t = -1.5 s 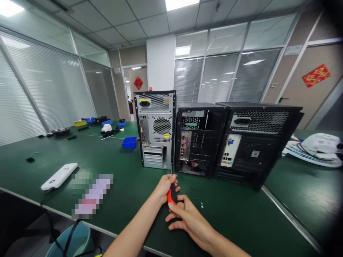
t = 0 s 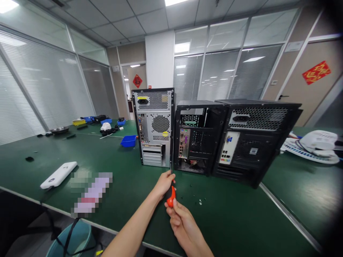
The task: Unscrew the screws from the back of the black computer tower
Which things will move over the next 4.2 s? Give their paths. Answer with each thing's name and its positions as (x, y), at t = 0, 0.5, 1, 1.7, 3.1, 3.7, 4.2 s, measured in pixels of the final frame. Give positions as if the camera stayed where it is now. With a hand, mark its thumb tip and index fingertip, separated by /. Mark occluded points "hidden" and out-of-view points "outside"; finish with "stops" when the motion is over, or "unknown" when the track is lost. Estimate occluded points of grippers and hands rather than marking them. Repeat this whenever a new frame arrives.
right hand: (173, 199)/(170, 201) (173, 198)/(169, 198) (171, 198)/(171, 197) (174, 202)/(171, 196) (174, 206)/(177, 191) (171, 199)/(170, 187) (171, 199)/(172, 194)

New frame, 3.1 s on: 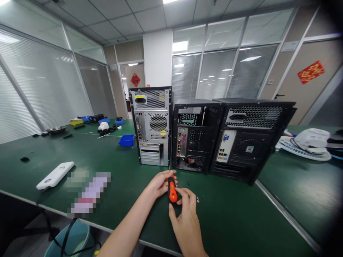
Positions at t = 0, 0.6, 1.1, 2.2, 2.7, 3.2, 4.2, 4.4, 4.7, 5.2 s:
left hand: (173, 172)/(176, 172) (176, 171)/(176, 173) (177, 173)/(175, 176) (173, 171)/(171, 174) (175, 170)/(172, 173) (175, 170)/(171, 173) (172, 165)/(172, 176) (168, 164)/(173, 176) (168, 166)/(176, 177) (169, 167)/(178, 177)
right hand: (172, 205)/(174, 190) (168, 198)/(168, 186) (169, 197)/(169, 192) (172, 194)/(174, 194) (172, 192)/(175, 196) (169, 191)/(170, 196) (174, 189)/(170, 194) (173, 190)/(173, 198) (172, 191)/(172, 198) (173, 194)/(173, 195)

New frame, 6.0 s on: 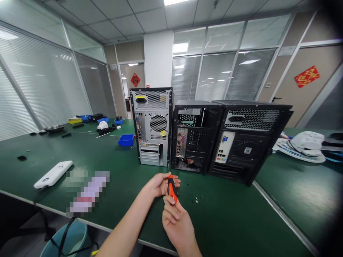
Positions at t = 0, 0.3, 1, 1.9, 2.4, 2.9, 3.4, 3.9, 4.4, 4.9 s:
left hand: (171, 173)/(177, 177) (171, 172)/(176, 177) (173, 172)/(176, 178) (176, 172)/(175, 180) (176, 171)/(176, 181) (174, 172)/(175, 180) (176, 171)/(171, 180) (171, 171)/(172, 178) (172, 172)/(171, 178) (173, 170)/(167, 178)
right hand: (172, 199)/(174, 199) (174, 196)/(170, 196) (176, 208)/(179, 190) (174, 200)/(168, 188) (173, 199)/(171, 190) (173, 198)/(173, 194) (171, 195)/(172, 192) (170, 192)/(173, 191) (171, 189)/(175, 189) (175, 189)/(179, 191)

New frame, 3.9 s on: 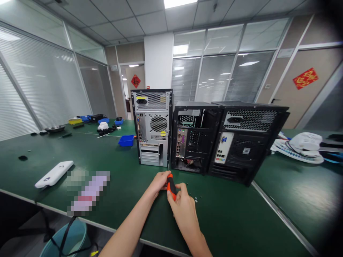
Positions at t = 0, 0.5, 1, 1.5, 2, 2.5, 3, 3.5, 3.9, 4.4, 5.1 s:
right hand: (170, 191)/(173, 190) (171, 189)/(175, 189) (175, 188)/(178, 190) (178, 189)/(178, 193) (174, 191)/(172, 195) (174, 195)/(174, 193) stops

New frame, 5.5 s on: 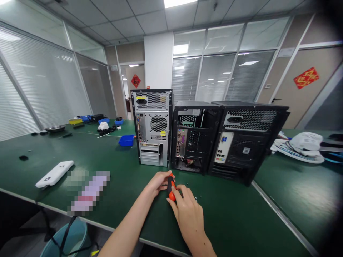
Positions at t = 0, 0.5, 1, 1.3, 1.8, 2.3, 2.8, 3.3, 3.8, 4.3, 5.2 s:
right hand: (172, 195)/(172, 189) (172, 195)/(174, 189) (172, 193)/(173, 185) (171, 192)/(170, 185) (171, 191)/(171, 184) (169, 190)/(172, 186) (171, 188)/(174, 185) (174, 187)/(176, 185) (174, 188)/(175, 187) (176, 190)/(175, 189) (174, 192)/(173, 192)

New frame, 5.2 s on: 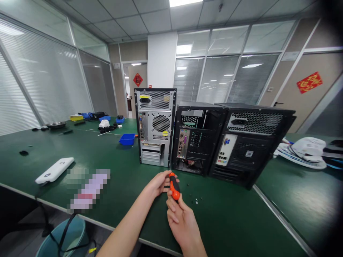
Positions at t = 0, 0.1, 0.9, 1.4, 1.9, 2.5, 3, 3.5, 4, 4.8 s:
right hand: (176, 193)/(174, 193) (176, 193)/(174, 193) (173, 198)/(172, 190) (176, 197)/(175, 195) (179, 201)/(168, 184) (175, 197)/(170, 188) (170, 197)/(171, 190) (171, 194)/(174, 191) (171, 192)/(176, 197) (171, 192)/(178, 201)

